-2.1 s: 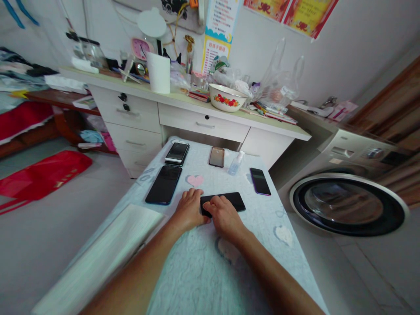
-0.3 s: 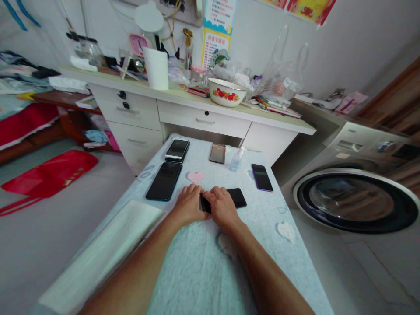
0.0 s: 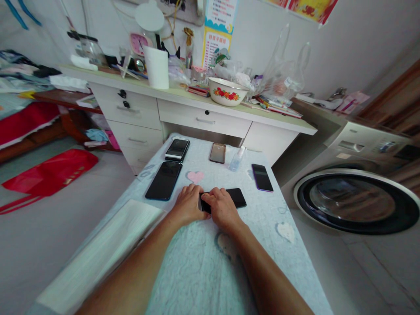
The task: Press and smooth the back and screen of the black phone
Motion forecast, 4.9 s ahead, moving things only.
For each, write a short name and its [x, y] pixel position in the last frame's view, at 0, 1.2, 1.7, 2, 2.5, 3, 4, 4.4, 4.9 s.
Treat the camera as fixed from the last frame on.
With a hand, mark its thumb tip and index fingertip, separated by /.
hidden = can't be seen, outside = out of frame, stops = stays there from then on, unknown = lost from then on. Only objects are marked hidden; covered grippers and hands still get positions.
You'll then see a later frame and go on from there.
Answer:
left hand: [206, 215]/[203, 195] [207, 215]/[204, 192] [207, 216]/[204, 195] [207, 216]/[204, 195] [207, 216]/[204, 195] [207, 216]/[204, 195] [205, 216]/[204, 191] [203, 215]/[204, 191] [204, 215]/[203, 185]
right hand: [207, 203]/[202, 200] [206, 201]/[202, 196] [227, 196]/[220, 192] [236, 195]/[229, 192] [244, 194]/[237, 190] [233, 195]/[227, 192] [207, 203]/[202, 200] [211, 212]/[204, 212] [207, 201]/[203, 197]

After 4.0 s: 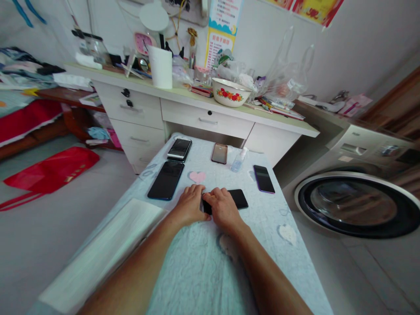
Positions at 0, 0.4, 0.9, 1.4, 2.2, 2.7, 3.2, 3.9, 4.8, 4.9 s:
right hand: [209, 204]/[204, 201] [214, 212]/[206, 212] [209, 202]/[205, 198] [208, 202]/[204, 197] [237, 194]/[230, 192] [245, 195]/[239, 192] [248, 201]/[242, 201] [247, 195]/[239, 191] [251, 207]/[243, 208] [249, 207]/[241, 209]

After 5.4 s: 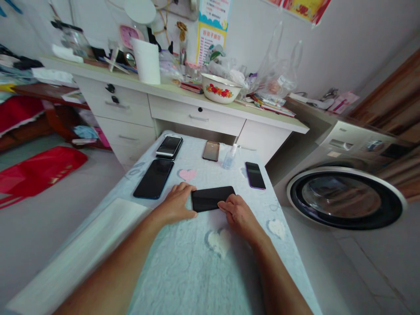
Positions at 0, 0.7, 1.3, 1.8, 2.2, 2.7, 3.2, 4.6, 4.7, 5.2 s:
left hand: [194, 214]/[197, 192] [187, 209]/[197, 192] [184, 204]/[196, 192] [184, 203]/[194, 188] [185, 203]/[194, 188] [196, 208]/[196, 191] [194, 214]/[196, 192] stops
right hand: [229, 209]/[219, 210] [203, 216]/[197, 217] [199, 210]/[196, 212] [200, 198]/[194, 196] [198, 198]/[194, 195] [220, 195]/[213, 191] [235, 192]/[228, 190] [228, 195]/[220, 191] [227, 195]/[219, 191] [229, 194]/[223, 192]

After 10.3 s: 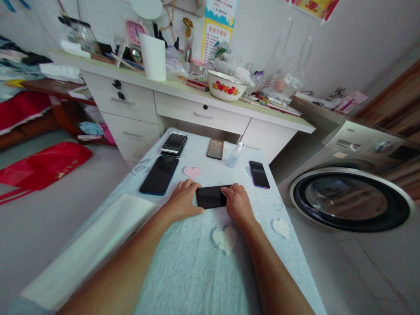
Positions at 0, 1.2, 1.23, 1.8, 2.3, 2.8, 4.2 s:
right hand: [227, 193]/[221, 190] [227, 194]/[220, 192] [226, 194]/[219, 192] [230, 192]/[223, 191] [235, 190]/[229, 188] [237, 190]/[232, 190] [227, 191]/[223, 189]

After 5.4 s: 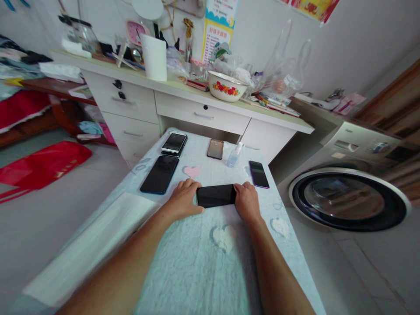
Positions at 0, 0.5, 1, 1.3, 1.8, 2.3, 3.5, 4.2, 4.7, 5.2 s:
right hand: [238, 188]/[234, 189] [237, 189]/[232, 188] [229, 191]/[224, 190] [229, 191]/[224, 190] [236, 188]/[231, 189] [238, 187]/[234, 187] [239, 191]/[235, 189] [237, 194]/[232, 193] [231, 196]/[226, 195] [231, 195]/[226, 194]

